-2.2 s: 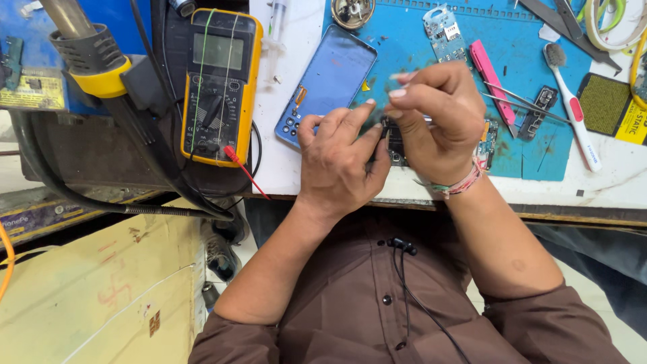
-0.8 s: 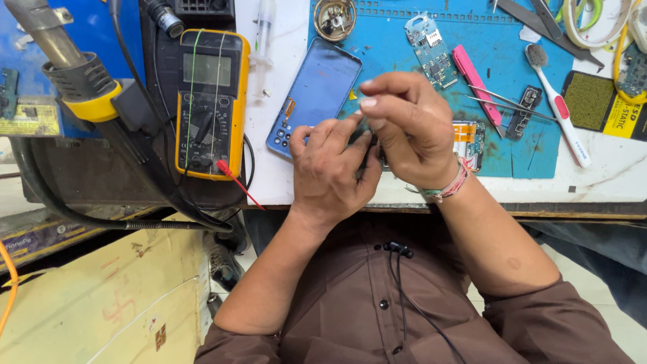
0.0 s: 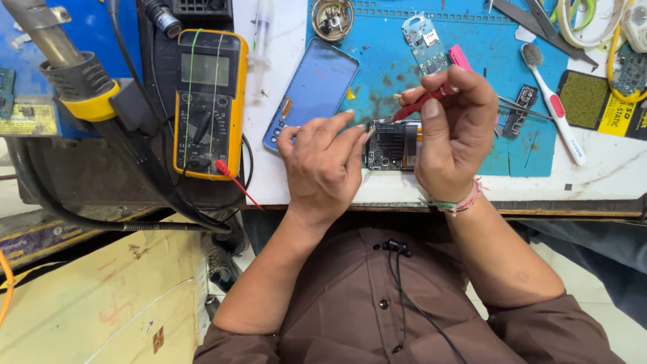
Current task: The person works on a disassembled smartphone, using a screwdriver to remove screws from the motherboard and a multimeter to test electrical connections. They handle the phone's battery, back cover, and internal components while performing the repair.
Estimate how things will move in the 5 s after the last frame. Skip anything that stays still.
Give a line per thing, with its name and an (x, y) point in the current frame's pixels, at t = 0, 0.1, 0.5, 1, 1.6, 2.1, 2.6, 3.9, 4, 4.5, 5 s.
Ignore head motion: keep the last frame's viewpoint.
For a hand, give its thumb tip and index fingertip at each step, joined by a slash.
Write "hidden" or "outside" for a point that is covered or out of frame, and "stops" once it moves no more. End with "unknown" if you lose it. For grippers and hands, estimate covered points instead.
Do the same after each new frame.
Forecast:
red precision screwdriver: (419, 104) (411, 107) (401, 112) hidden hidden (375, 126) (380, 113) (374, 115) (382, 115) (423, 114) (439, 131)
left hand: (364, 140)/(362, 130) (364, 142)/(361, 129) (374, 148)/(370, 140) (368, 154)/(368, 145) (326, 111)/(320, 83) (392, 176)/(366, 114) (394, 175)/(364, 116) (385, 173)/(369, 119) (386, 171)/(370, 121) (373, 151)/(368, 139) (372, 149)/(370, 138)
right hand: (427, 104)/(446, 81) (419, 108)/(438, 85) (407, 115)/(420, 92) (368, 148)/(355, 146) (376, 117)/(378, 103) (375, 121)/(372, 107) (385, 116)/(379, 102) (382, 113)/(369, 96) (371, 118)/(367, 99) (439, 113)/(468, 76) (446, 134)/(473, 112)

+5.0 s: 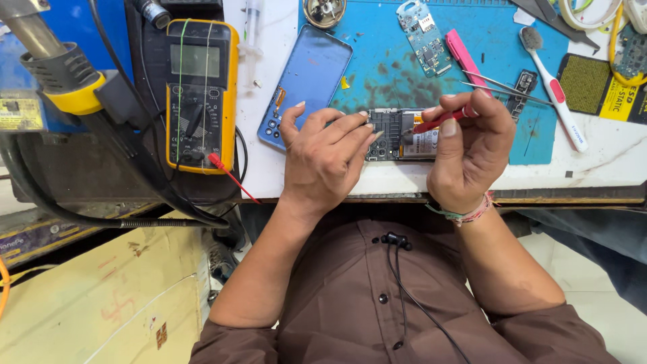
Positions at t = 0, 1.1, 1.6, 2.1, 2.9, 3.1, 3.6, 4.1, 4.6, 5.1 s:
red precision screwdriver: (440, 121) hidden (416, 119) (417, 126) (414, 127) (413, 127) (447, 132) (430, 153) (406, 159) (407, 146)
left hand: (371, 140)/(369, 130) (350, 125)/(347, 114) (393, 170)/(377, 106) (394, 168)/(376, 109) (392, 169)/(374, 111) (392, 169)/(374, 111) (386, 156)/(386, 142) (379, 146)/(378, 136) (378, 146)/(377, 136) (318, 112)/(315, 85)
right hand: (448, 124)/(476, 101) (389, 144)/(391, 141) (412, 131)/(420, 112) (425, 125)/(426, 111) (425, 127)/(427, 111) (421, 128)/(425, 112) (457, 131)/(496, 109) (432, 155)/(467, 139) (402, 162)/(414, 161) (399, 159)/(415, 148)

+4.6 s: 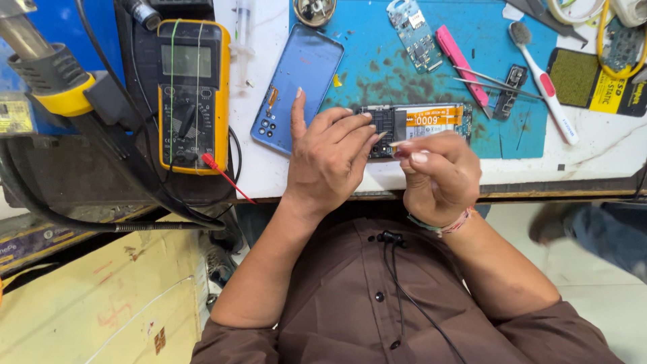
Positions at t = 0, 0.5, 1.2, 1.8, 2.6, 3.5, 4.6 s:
red precision screwdriver: (402, 153) (403, 139) (411, 142) (409, 139) (428, 132) (414, 125) hidden
left hand: (374, 142)/(373, 132) (314, 109)/(310, 83) (395, 157)/(384, 81) (397, 157)/(384, 82) (402, 157)/(388, 82) (362, 151)/(359, 98) (383, 159)/(372, 93)
right hand: (398, 156)/(410, 154) (395, 153)/(410, 141) (418, 146)/(426, 135) (416, 142)/(421, 130) (436, 136)/(450, 115) (422, 128)/(440, 108) (385, 132)/(384, 124)

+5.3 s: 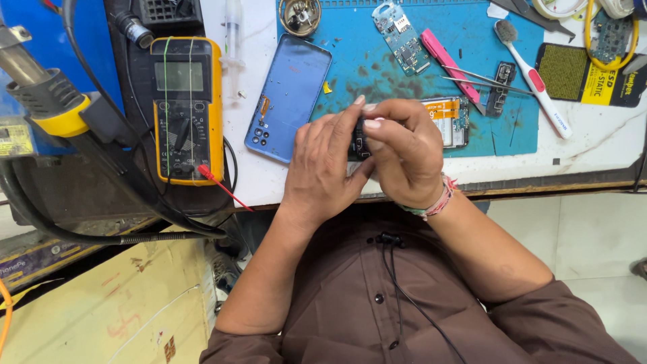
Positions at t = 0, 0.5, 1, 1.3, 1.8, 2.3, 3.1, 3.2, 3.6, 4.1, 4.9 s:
red precision screwdriver: hidden (382, 134) (383, 121) (417, 111) (388, 125) hidden hidden hidden hidden hidden hidden
left hand: (374, 163)/(356, 97) (374, 162)/(356, 97) (375, 162)/(357, 97) (359, 142)/(357, 134) (333, 140)/(329, 108) (334, 144)/(334, 110) (362, 149)/(359, 132) (366, 165)/(368, 134) (358, 169)/(364, 129) (362, 150)/(353, 134) (365, 163)/(347, 96)
right hand: (376, 138)/(371, 124) (385, 130)/(379, 116) (393, 126)/(389, 104) (431, 111)/(455, 89) (395, 130)/(408, 108) (357, 150)/(367, 144) (350, 184)/(350, 151) (351, 184)/(351, 150) (346, 186)/(349, 150) (345, 191)/(347, 153) (365, 145)/(360, 135)

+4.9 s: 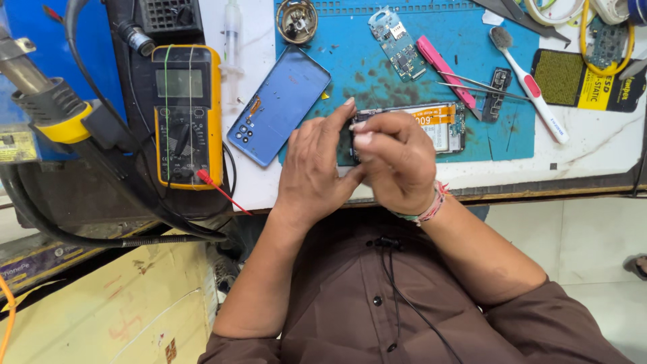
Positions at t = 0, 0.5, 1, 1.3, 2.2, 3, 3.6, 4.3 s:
red precision screwdriver: hidden (426, 117) (385, 137) (381, 141) hidden hidden hidden (357, 168)
left hand: (365, 165)/(347, 99) (356, 143)/(354, 134) (356, 141)/(355, 128) (354, 143)/(354, 128) (302, 118)/(302, 97) (352, 170)/(362, 145) (353, 175)/(368, 145) (358, 169)/(356, 152)
right hand: (365, 148)/(359, 138) (430, 120)/(464, 97) (389, 144)/(405, 118) (383, 146)/(396, 127) (355, 164)/(358, 160) (360, 180)/(350, 167) (359, 185)/(351, 170) (354, 187)/(350, 176)

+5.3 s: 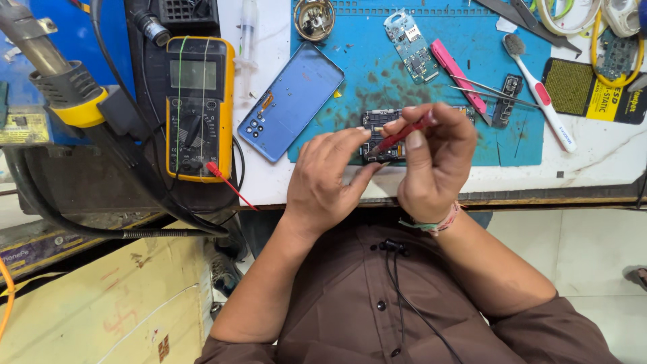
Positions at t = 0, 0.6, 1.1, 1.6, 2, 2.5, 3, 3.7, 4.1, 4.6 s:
red precision screwdriver: (404, 132) (416, 138) (408, 137) (414, 141) (482, 118) (432, 134) (446, 143) (471, 144) (474, 140) (476, 120)
opened smartphone with battery: (417, 134) (417, 134) (417, 134) (417, 134) (417, 134) (424, 139) (428, 145) (402, 186) (413, 172) (406, 168)
black motherboard cover: (380, 135) (380, 135) (380, 135) (380, 135) (380, 135) (380, 135) (397, 130) (401, 152) (418, 145) (428, 116)
left hand: (374, 168)/(364, 135) (364, 161)/(362, 153) (367, 165)/(360, 159) (370, 168)/(371, 152) (311, 116)/(296, 99) (384, 178)/(375, 94) (379, 193)/(376, 166) (412, 187)/(425, 153) (423, 191)/(436, 183) (419, 176)/(432, 159)
right hand: (412, 136)/(435, 112) (428, 138)/(454, 122) (414, 141)/(437, 121) (423, 144)/(449, 125) (481, 122)/(510, 97) (417, 171)/(419, 112) (410, 173)/(441, 135) (420, 169)/(438, 136) (424, 164)/(448, 136) (431, 160)/(467, 150)

